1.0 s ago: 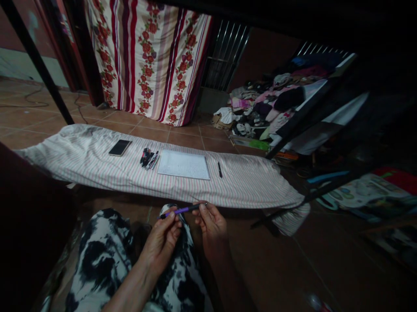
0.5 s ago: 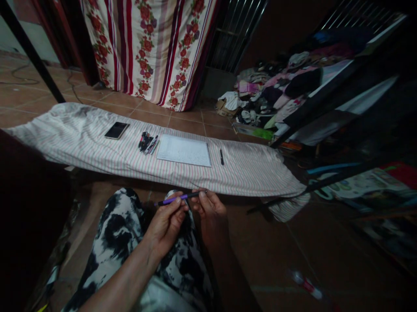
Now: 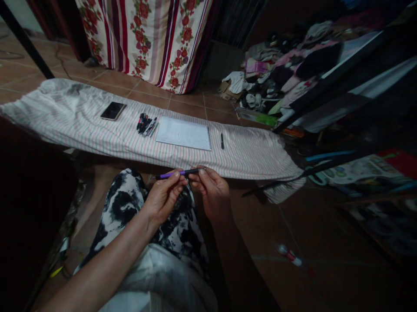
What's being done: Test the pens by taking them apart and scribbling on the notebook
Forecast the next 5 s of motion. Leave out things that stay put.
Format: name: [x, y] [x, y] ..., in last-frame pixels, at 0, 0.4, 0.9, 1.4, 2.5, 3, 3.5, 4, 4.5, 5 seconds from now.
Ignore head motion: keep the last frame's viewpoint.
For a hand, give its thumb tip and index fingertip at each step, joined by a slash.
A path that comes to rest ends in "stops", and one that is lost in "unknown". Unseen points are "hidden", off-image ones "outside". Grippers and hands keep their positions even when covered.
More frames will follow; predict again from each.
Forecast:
purple pen with black grip: [179, 174] [175, 175] [172, 178] [170, 178] [172, 178] [172, 178] [170, 179] [170, 177] [172, 178] [173, 179]
left hand: [180, 174]/[181, 171] [178, 176]/[178, 173] [170, 180]/[172, 177] [169, 179]/[171, 176] [172, 180]/[174, 177] [171, 181]/[173, 177] [169, 180]/[172, 178] [172, 179]/[174, 177] stops
right hand: [199, 170]/[198, 169] [199, 171]/[198, 170] [193, 175]/[192, 169] [192, 172]/[192, 174] stops

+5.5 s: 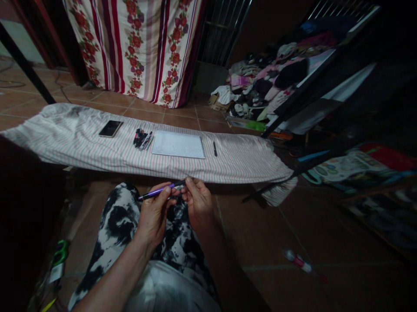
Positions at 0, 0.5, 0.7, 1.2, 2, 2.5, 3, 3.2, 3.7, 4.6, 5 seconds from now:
purple pen with black grip: [166, 188] [164, 189] [165, 189] [163, 191] [163, 192] [166, 191] [168, 192] [167, 192] [168, 190] [188, 191] [195, 198]
left hand: [172, 188]/[169, 183] [167, 191]/[167, 187] [166, 189]/[167, 186] [170, 190]/[168, 184] [170, 192]/[168, 186] [169, 191]/[170, 189] [170, 191]/[171, 189] [170, 191]/[171, 189] [168, 189]/[169, 189] [195, 211]/[188, 186] [192, 218]/[189, 196]
right hand: [187, 179]/[186, 182] [186, 183]/[184, 181] [185, 182]/[184, 181] [186, 182]/[184, 183] [186, 183]/[184, 185] [186, 186]/[185, 181] [188, 185]/[186, 181] [190, 184]/[187, 180] [191, 187]/[196, 177] [193, 191]/[186, 176] [199, 201]/[195, 187]

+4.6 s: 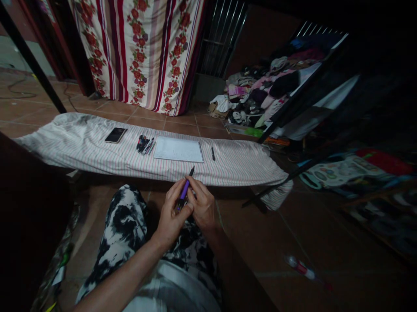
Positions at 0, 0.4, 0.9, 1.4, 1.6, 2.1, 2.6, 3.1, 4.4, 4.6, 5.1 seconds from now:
purple pen with black grip: [186, 188] [192, 194] [196, 182] [204, 143] [198, 131] [176, 127] [170, 135] [170, 136] [172, 136] [173, 136] [173, 130]
left hand: [192, 205]/[186, 183] [189, 210]/[186, 193] [183, 191]/[189, 191] [186, 161]/[189, 160] [184, 148]/[187, 147] [171, 147]/[172, 147] [168, 150]/[167, 146] stops
right hand: [191, 189]/[185, 176] [195, 197]/[192, 183] [194, 177]/[193, 168] [199, 137]/[197, 138] [193, 124]/[190, 127] [169, 125]/[171, 126] [164, 133]/[164, 136] [165, 136]/[165, 138] [167, 134]/[167, 137] [167, 133]/[168, 136] [169, 127]/[170, 129]

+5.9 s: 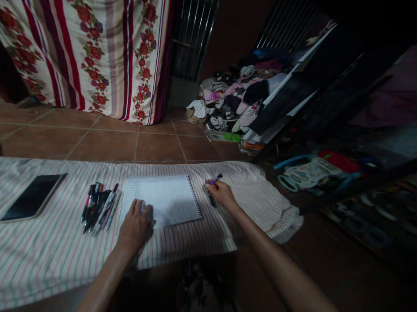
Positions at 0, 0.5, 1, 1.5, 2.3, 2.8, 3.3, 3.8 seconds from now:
purple pen with black grip: [214, 180] [221, 184] [216, 193] [215, 196] [212, 197] [212, 196] [211, 192] [209, 190]
right hand: [208, 185]/[206, 184] [217, 190]/[217, 194] [216, 195]/[213, 195] [218, 193]/[209, 190] [215, 193]/[205, 187] [214, 191]/[210, 189] [206, 192]/[212, 191] [209, 193]/[211, 189]

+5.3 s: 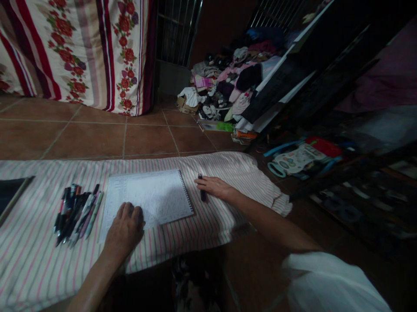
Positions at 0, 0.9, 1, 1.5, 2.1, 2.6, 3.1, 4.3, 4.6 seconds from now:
purple pen with black grip: [203, 188] [207, 179] [206, 180] stops
black pen with silver band: [201, 188] [205, 179] [205, 180] [207, 180] [207, 181] [208, 182] [205, 181] stops
left hand: [139, 221]/[141, 212] [138, 221]/[140, 211] [139, 220]/[140, 210] [139, 220]/[140, 212] [139, 220]/[140, 212] [139, 221]/[140, 212] [136, 222]/[138, 212] [56, 233]/[63, 228] [54, 233]/[63, 230]
right hand: [204, 188]/[198, 192] [203, 179]/[206, 181] [202, 179]/[206, 180] [206, 179]/[206, 181] [204, 184]/[207, 182] [206, 182]/[208, 182] [200, 180]/[201, 179] [165, 210]/[163, 204] [166, 210]/[163, 204]

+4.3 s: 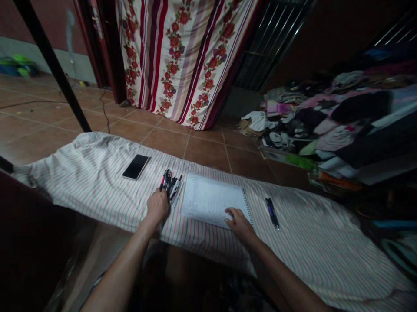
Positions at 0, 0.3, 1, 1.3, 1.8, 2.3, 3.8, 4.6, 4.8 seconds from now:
black pen: hidden hidden [175, 176] [189, 180] [201, 186] [205, 192] [220, 193] stops
left hand: [165, 196]/[165, 195] [164, 196]/[164, 197] [176, 188]/[175, 191] [192, 186]/[191, 191] [210, 191]/[204, 195] [211, 193]/[209, 190] [213, 191]/[208, 186] [214, 198]/[214, 202] [212, 197]/[212, 200]
right hand: [228, 219]/[225, 213] [228, 220]/[225, 213] [229, 221]/[226, 214] [225, 206]/[222, 206] [215, 198]/[213, 197] [223, 195]/[220, 193] unknown

